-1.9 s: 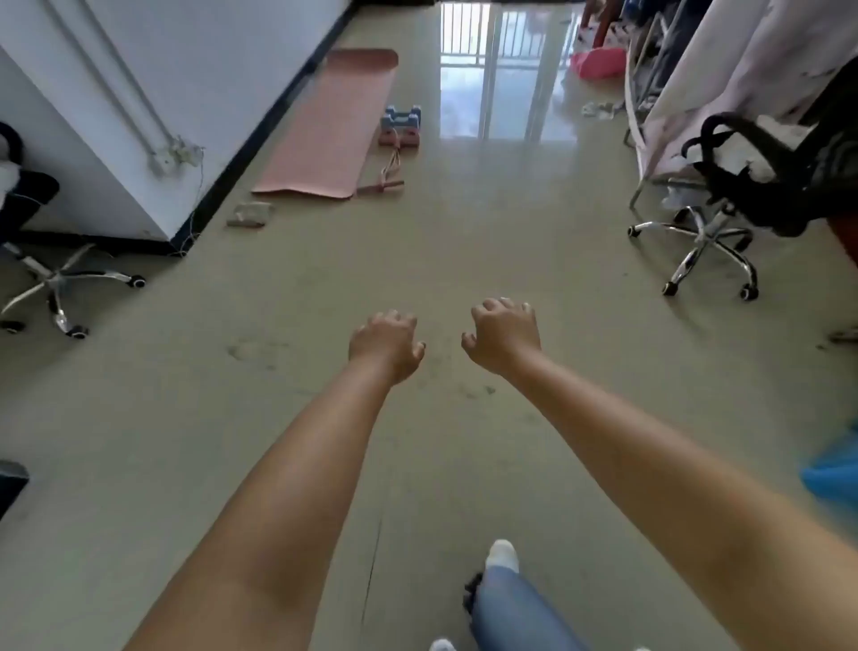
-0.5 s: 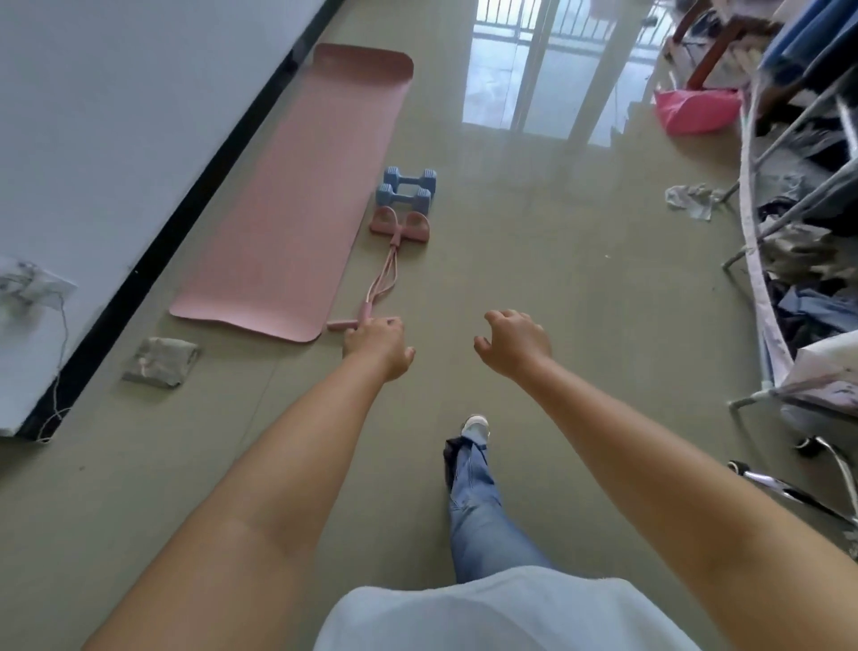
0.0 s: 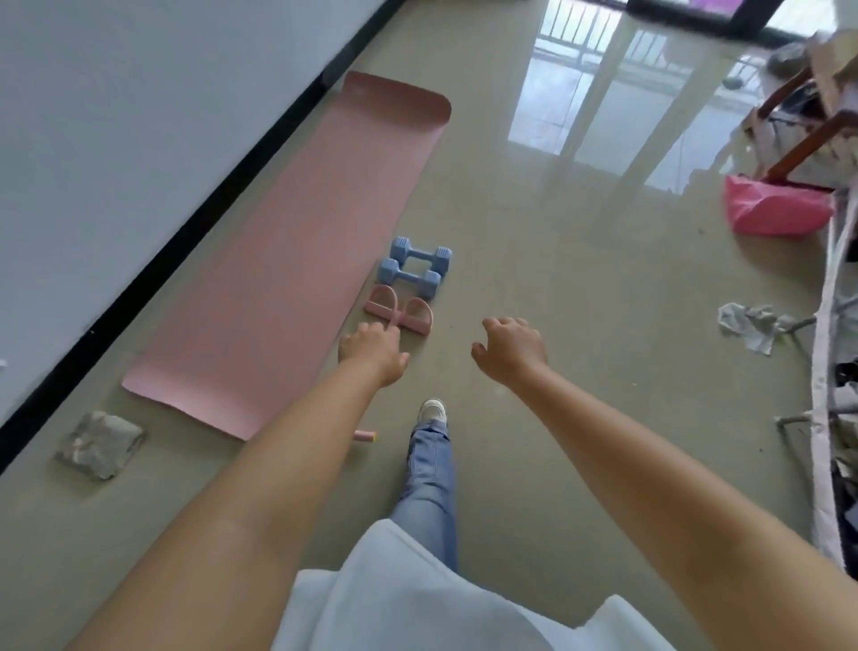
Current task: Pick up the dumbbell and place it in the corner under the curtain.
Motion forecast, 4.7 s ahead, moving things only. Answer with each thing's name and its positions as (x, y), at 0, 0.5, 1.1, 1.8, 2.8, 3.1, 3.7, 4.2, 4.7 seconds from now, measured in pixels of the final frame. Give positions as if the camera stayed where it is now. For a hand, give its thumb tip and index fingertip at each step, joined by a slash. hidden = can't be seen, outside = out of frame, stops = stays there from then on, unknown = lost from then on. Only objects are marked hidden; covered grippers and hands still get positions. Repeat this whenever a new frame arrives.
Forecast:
blue dumbbell: (409, 278) (409, 278) (409, 278) (407, 286) (499, 125) (531, 69) outside outside outside
blue dumbbell: (421, 255) (421, 255) (421, 255) (420, 260) (554, 110) (596, 74) outside outside outside
left hand: (406, 350)/(388, 335) (416, 178)/(401, 185) (422, 207)/(415, 219) (404, 278)/(402, 288) (503, 125)/(498, 124) (536, 67)/(526, 70) outside outside outside
right hand: (478, 340)/(486, 323) (476, 167)/(478, 170) (447, 184)/(445, 188) (415, 265)/(415, 262) (548, 115)/(549, 108) (591, 70)/(589, 72) outside outside outside

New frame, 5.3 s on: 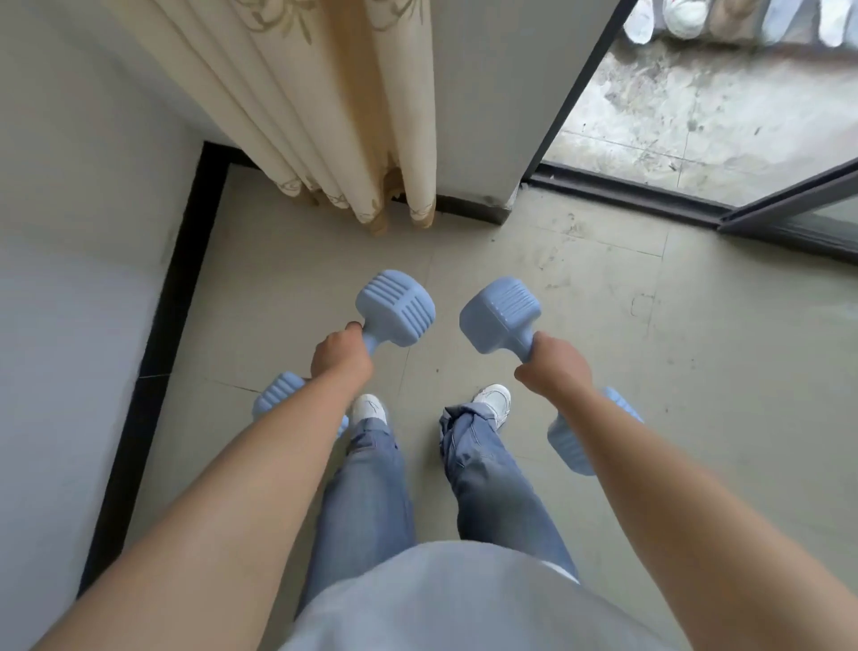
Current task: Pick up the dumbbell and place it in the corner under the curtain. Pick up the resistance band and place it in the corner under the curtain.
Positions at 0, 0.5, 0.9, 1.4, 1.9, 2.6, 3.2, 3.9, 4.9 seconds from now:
blue dumbbell: (349, 356) (381, 310) (384, 290) (383, 296) (386, 292) (450, 272) stops
blue dumbbell: (547, 370) (499, 302) (479, 255) (458, 232) stops
left hand: (355, 356)/(351, 339) (390, 311)/(389, 301) (391, 292)/(397, 285) (388, 293)/(395, 284) (390, 290)/(398, 282) (454, 268)/(461, 260) (439, 280)/(448, 280) (410, 268)/(406, 248) outside
right hand: (536, 369)/(536, 359) (493, 302)/(490, 298) (471, 258)/(467, 249) (449, 236)/(445, 224) (460, 234)/(456, 217) (497, 284)/(502, 273) (484, 289)/(495, 273) (449, 271)/(450, 249) outside

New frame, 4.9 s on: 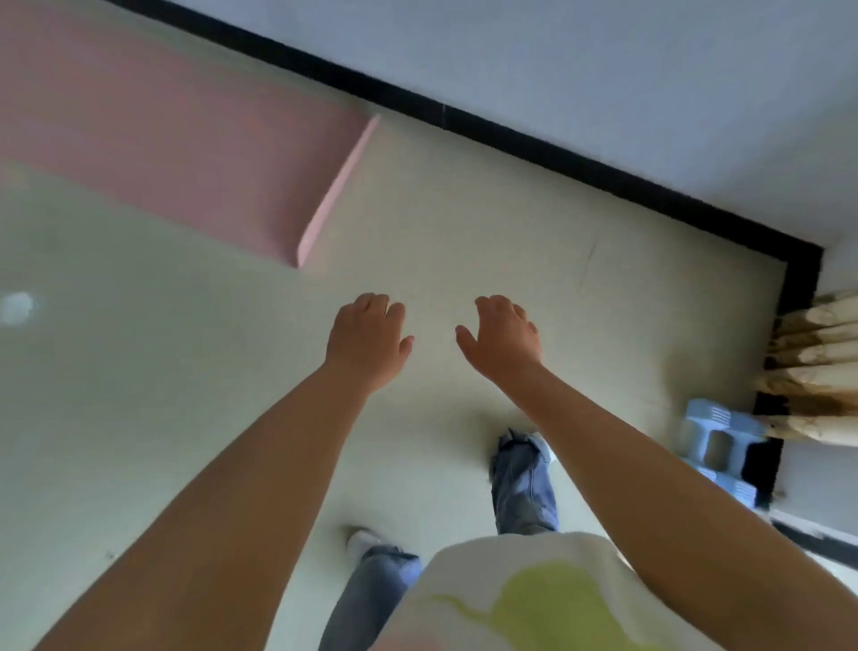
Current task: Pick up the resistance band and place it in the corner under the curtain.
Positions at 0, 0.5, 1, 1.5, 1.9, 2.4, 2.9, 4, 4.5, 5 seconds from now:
left hand: (408, 332)/(393, 307) outside outside outside outside outside outside outside outside outside
right hand: (459, 324)/(476, 301) outside/(24, 367) outside outside outside outside outside outside outside outside

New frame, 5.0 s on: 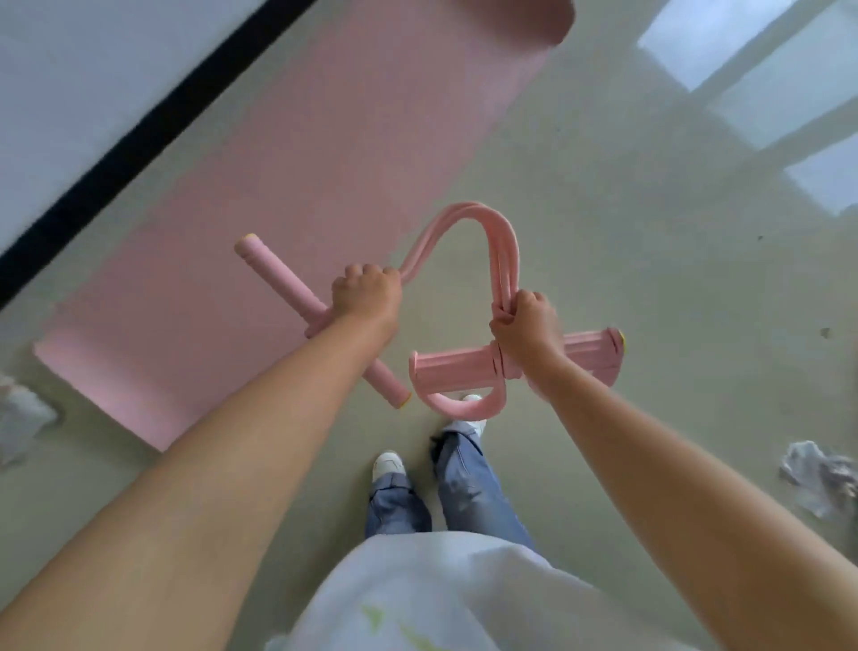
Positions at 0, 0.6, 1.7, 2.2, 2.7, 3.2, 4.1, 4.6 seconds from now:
pink pedal resistance band: (472, 215) outside outside outside outside outside outside outside
left hand: (372, 298)/(379, 274) outside outside outside outside outside outside outside
right hand: (503, 311)/(505, 310) outside outside outside outside outside outside outside

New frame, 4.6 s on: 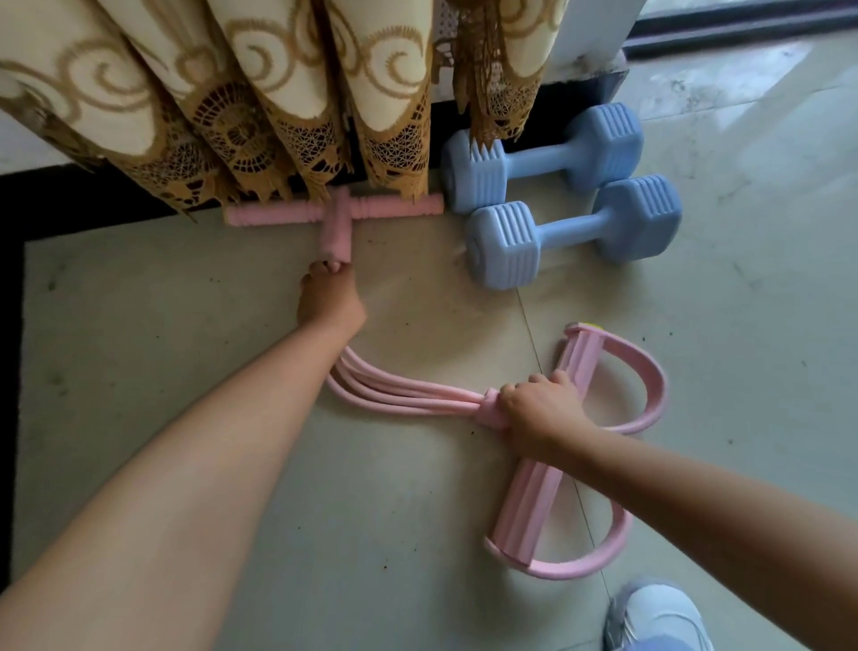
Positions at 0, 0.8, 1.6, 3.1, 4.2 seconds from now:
pink pedal resistance band: (399, 399) (366, 330) (313, 255) (320, 256) (322, 244)
left hand: (347, 293)/(337, 264) (350, 362)/(347, 355) (292, 314)/(294, 272) (314, 308)/(338, 270) (335, 306)/(338, 284)
right hand: (502, 407)/(498, 396) (426, 330)/(445, 324) (401, 299)/(386, 270) (421, 294)/(398, 242) (422, 285)/(424, 252)

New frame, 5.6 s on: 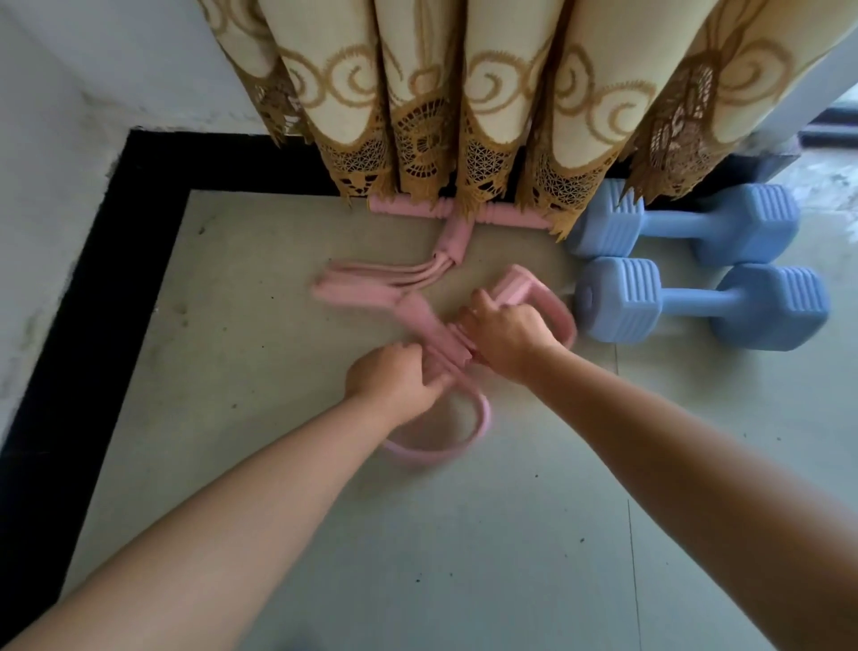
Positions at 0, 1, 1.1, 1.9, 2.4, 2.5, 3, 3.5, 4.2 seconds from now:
pink pedal resistance band: (409, 298) (463, 238) (463, 240) (448, 263) (454, 260) (454, 260) (451, 261) (448, 264) outside
left hand: (445, 367)/(413, 354) (405, 266)/(415, 242) (423, 247)/(420, 235) (454, 306)/(457, 252) (468, 326)/(473, 255) (467, 328)/(474, 253) (464, 320)/(482, 249) (459, 329)/(452, 258) outside/(86, 41)
right hand: (473, 334)/(463, 308) (545, 273)/(550, 268) (534, 274)/(539, 252) (540, 321)/(536, 284) (539, 300)/(535, 290) (534, 299)/(529, 289) (531, 331)/(535, 352) (546, 331)/(544, 295) (212, 202)/(281, 36)

